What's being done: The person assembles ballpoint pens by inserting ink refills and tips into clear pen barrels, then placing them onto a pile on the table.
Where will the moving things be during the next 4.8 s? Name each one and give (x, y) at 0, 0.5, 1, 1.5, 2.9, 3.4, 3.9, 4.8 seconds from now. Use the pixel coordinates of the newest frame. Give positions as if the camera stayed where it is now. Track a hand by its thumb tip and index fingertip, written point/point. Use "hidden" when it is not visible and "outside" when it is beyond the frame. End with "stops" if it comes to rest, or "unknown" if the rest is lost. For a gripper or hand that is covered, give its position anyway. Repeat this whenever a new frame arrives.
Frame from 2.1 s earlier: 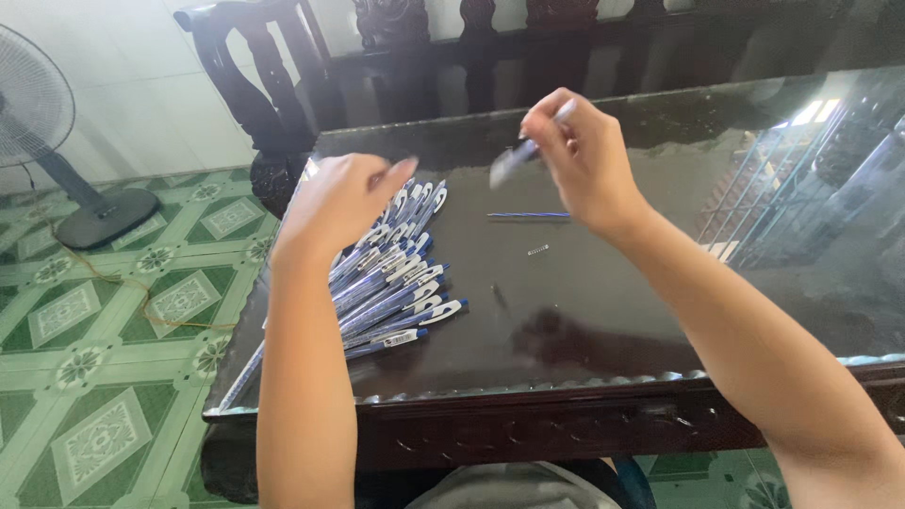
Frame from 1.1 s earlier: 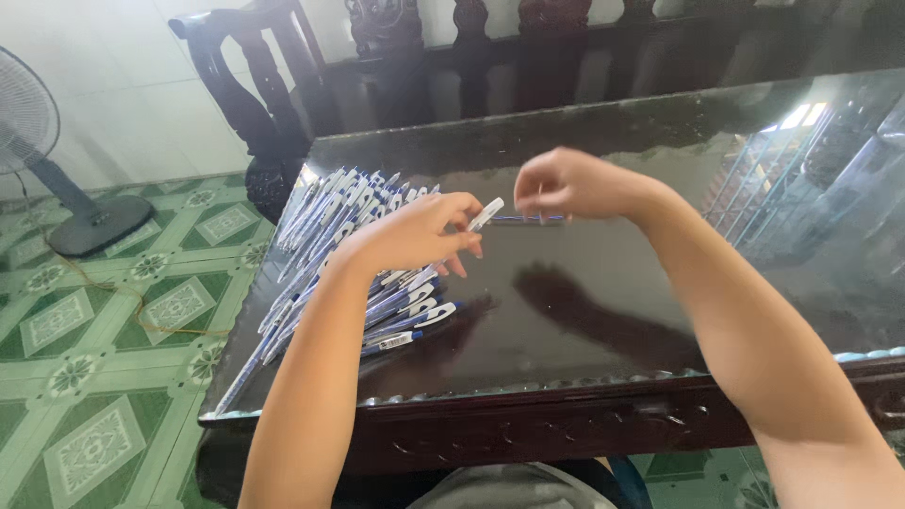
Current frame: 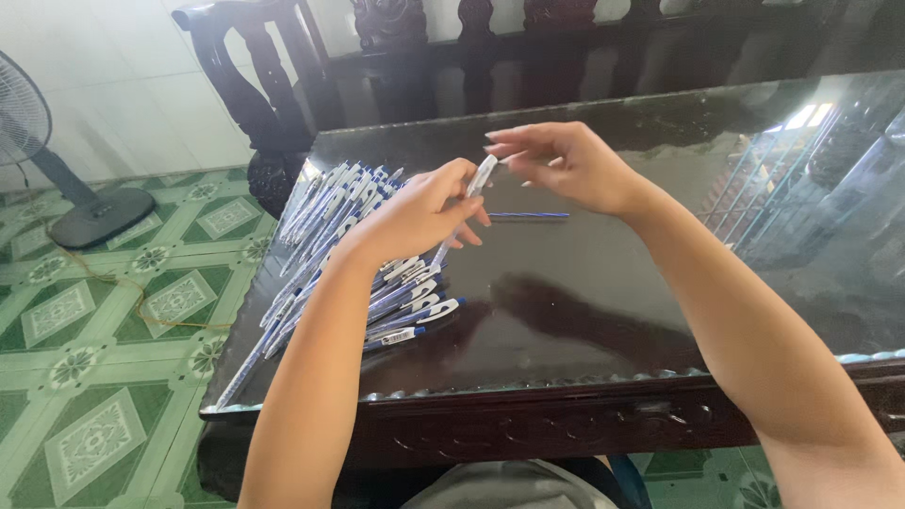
clear pen barrel with white clip: (465, 209) (460, 172) (445, 170) (461, 177) (420, 150) (431, 162) (446, 168) (458, 184)
blue ink refill: (529, 215) (511, 187) (504, 163) (503, 163) (455, 127) (466, 145) (488, 149) hidden
blue pen plunger: hidden hidden hidden hidden hidden (483, 245) (532, 115) hidden
left hand: (477, 205)/(490, 187) (459, 187)/(465, 183) (438, 177)/(440, 171) (463, 184)/(485, 169) (438, 150)/(446, 145) (442, 166)/(453, 166) (458, 165)/(464, 174) (481, 201)/(489, 134)
right hand: (507, 168)/(489, 137) (530, 193)/(531, 194) (529, 159)/(514, 166) (527, 154)/(512, 157) (465, 240)/(442, 239) (488, 232)/(480, 238) (545, 95)/(536, 104) (488, 182)/(503, 188)

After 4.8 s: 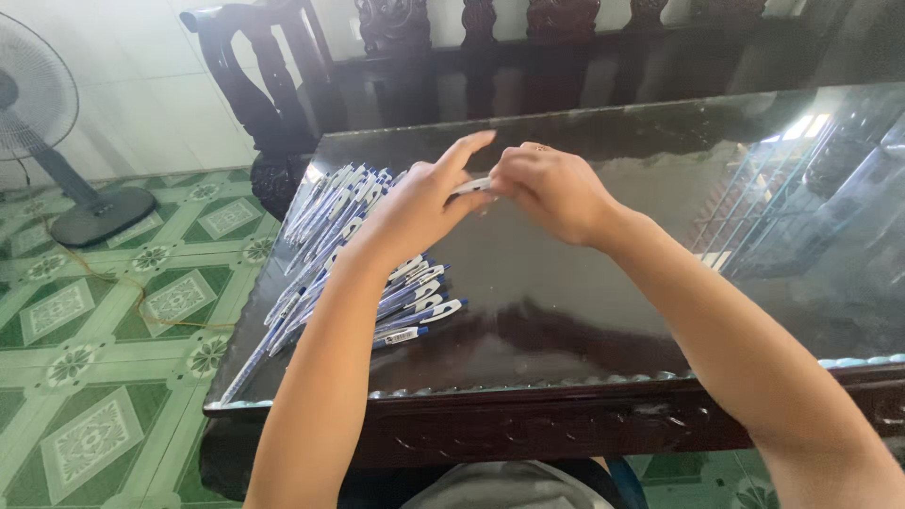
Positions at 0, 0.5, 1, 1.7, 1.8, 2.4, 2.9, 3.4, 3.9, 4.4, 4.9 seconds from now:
clear pen barrel with white clip: (464, 188) (494, 189) (496, 178) (512, 181) (518, 179) (498, 180) (513, 172) (509, 188) (516, 208) (503, 231) (499, 223)
blue pen plunger: hidden hidden hidden hidden hidden hidden hidden (555, 152) (571, 195) (618, 228) (559, 284)
left hand: (486, 205)/(495, 140) (486, 205)/(513, 126) (500, 186)/(513, 133) (502, 201)/(498, 185) (504, 187)/(511, 196) (509, 190)/(504, 176) (510, 189)/(499, 178) (515, 188)/(523, 217) (499, 208)/(493, 235) (497, 241)/(484, 244) (494, 234)/(494, 221)
right hand: (493, 187)/(507, 193) (494, 158)/(533, 202) (506, 156)/(520, 195) (547, 164)/(546, 183) (548, 159)/(545, 176) (526, 135)/(572, 178) (545, 131)/(543, 169) (548, 135)/(547, 160) (560, 200)/(550, 195) (628, 234)/(618, 225) (552, 251)/(551, 228)

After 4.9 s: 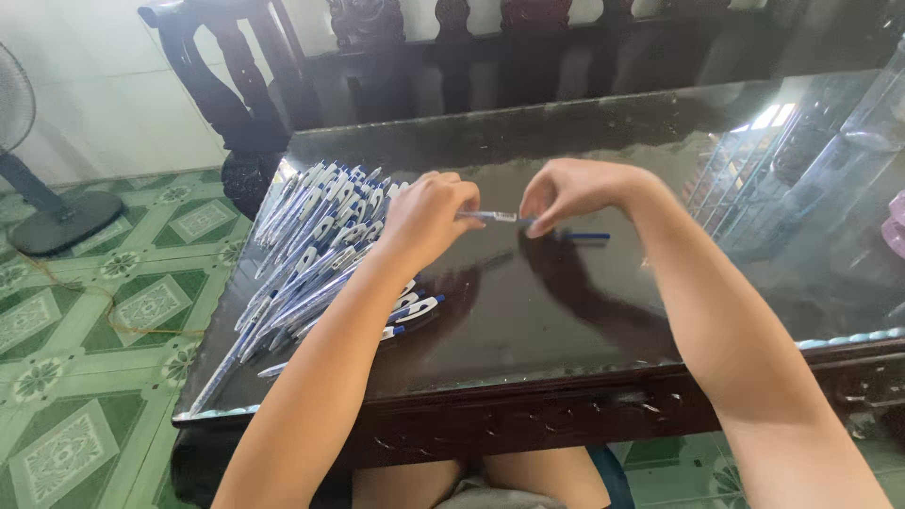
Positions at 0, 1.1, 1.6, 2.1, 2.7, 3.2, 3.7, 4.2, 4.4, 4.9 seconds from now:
clear pen barrel with white clip: (475, 215) (481, 218) (493, 271) (513, 237) (562, 179) (603, 195) (597, 220) stops
blue ink refill: (525, 218) (501, 241) hidden hidden hidden (495, 235) (495, 227) stops
small metal spring: hidden hidden hidden hidden (547, 242) (547, 242) (547, 242) (531, 246) (515, 265) (518, 272)
blue pen plunger: (585, 236) (585, 236) (585, 236) (585, 236) (585, 236) (585, 236) (513, 272) (461, 264) stops
left hand: (471, 226)/(471, 213) (475, 212)/(467, 196) (472, 188)/(460, 191) (483, 230)/(465, 241) (528, 257)/(510, 231) (490, 245)/(499, 230) (506, 275)/(517, 263) (445, 238)/(472, 260) (396, 263)/(414, 252) (417, 273)/(423, 258)
right hand: (528, 241)/(527, 218) (507, 262)/(534, 262) (464, 292)/(475, 258) (484, 231)/(481, 208) (538, 192)/(540, 176) (582, 201)/(585, 195) (576, 223)/(592, 209) (543, 249)/(538, 244) (527, 271)/(522, 264) (511, 236)/(512, 231)

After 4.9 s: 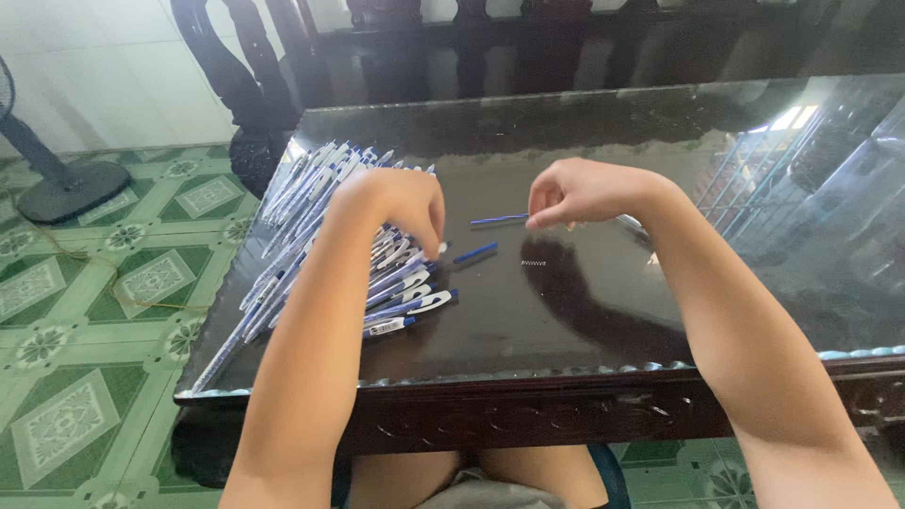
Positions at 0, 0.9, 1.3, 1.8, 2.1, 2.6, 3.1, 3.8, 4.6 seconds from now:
blue ink refill: (505, 219) (505, 219) (505, 219) (505, 219) (505, 219) (505, 219) (501, 216) (515, 196) (515, 196)
clear pen barrel with white clip: (428, 254) (552, 150) (600, 171) (595, 206) (584, 229) (652, 210) hidden hidden hidden
blue ink refill: hidden hidden (532, 186) (517, 231) (520, 212) (525, 196) (503, 209) (515, 217) (529, 213)
blue pen plunger: hidden hidden (484, 193) (462, 233) (472, 216) (484, 180) (470, 206) (455, 238) (455, 238)
left hand: (431, 260)/(437, 244) (526, 152)/(504, 166) (458, 200)/(454, 214) (439, 243)/(441, 235) (447, 221)/(448, 217) (468, 173)/(452, 181) (451, 212)/(445, 208) (401, 263)/(398, 233) (492, 130)/(486, 115)
right hand: (529, 227)/(529, 222) (541, 162)/(546, 172) (573, 193)/(565, 181) (590, 220)/(568, 214) (589, 244)/(573, 232) (616, 204)/(625, 198) (521, 216)/(519, 208) (531, 211)/(529, 206) (491, 151)/(460, 172)

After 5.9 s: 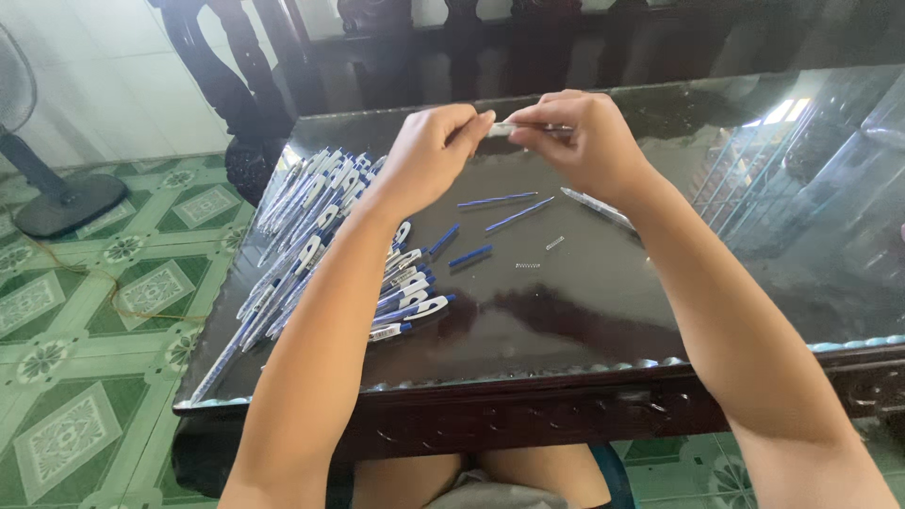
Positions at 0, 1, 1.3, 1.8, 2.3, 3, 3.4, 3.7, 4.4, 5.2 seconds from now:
clear pen barrel with white clip: (534, 129) (594, 172) (580, 186) (579, 181) (592, 218) (640, 193) (655, 199) stops
blue pen plunger: hidden (460, 235) (458, 253) stops
blue ink refill: hidden hidden hidden (517, 197) (516, 218) (511, 227) stops
clear pen barrel with white clip: hidden hidden hidden hidden hidden hidden hidden (464, 202) (531, 169) (540, 167)
blue pen plunger: hidden hidden hidden hidden hidden hidden hidden (442, 122) (466, 153) (487, 181)
left hand: (490, 115)/(451, 152) (442, 235)/(439, 226) (487, 206)/(468, 203) (508, 210)/(504, 206) (479, 210)/(475, 201) (407, 261)/(413, 247) (437, 235)/(432, 232) (460, 139)/(464, 129) (505, 172)/(494, 170) (472, 180)/(459, 207)
right hand: (511, 134)/(508, 128) (560, 180)/(542, 178) (558, 203)/(546, 196) (561, 196)/(540, 186) (592, 232)/(575, 224) (608, 189)/(620, 180) (595, 150)/(605, 138) (522, 119)/(493, 142) (522, 174)/(524, 188) (517, 184)/(499, 172)

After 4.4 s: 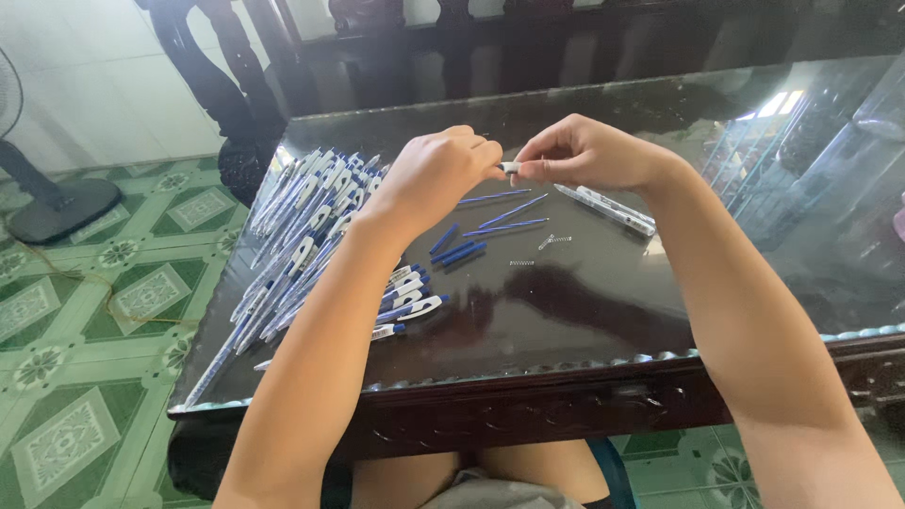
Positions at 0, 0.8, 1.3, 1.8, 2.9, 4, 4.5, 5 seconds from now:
clear pen barrel with white clip: (526, 168) (535, 166) (541, 147) (562, 147) (586, 199) (633, 199) hidden hidden
blue pen plunger: (460, 153) (482, 180) (480, 168) (456, 197) (425, 239) stops
blue ink refill: hidden hidden hidden (505, 157) hidden (491, 216) stops
blue and white ballpoint pen: hidden hidden hidden hidden hidden (399, 309) (501, 165) (511, 157)
left hand: (499, 171)/(488, 169) (466, 180)/(454, 208) (470, 169)/(459, 199) (436, 209)/(426, 229) (474, 195)/(467, 189) (438, 307)/(446, 289) (492, 134)/(492, 107) (488, 153)/(469, 178)
right hand: (516, 174)/(519, 187) (512, 184)/(493, 172) (506, 168)/(489, 162) (541, 170)/(523, 156) (586, 213)/(554, 206) (591, 171)/(612, 168) (500, 136)/(470, 187) (503, 163)/(514, 193)

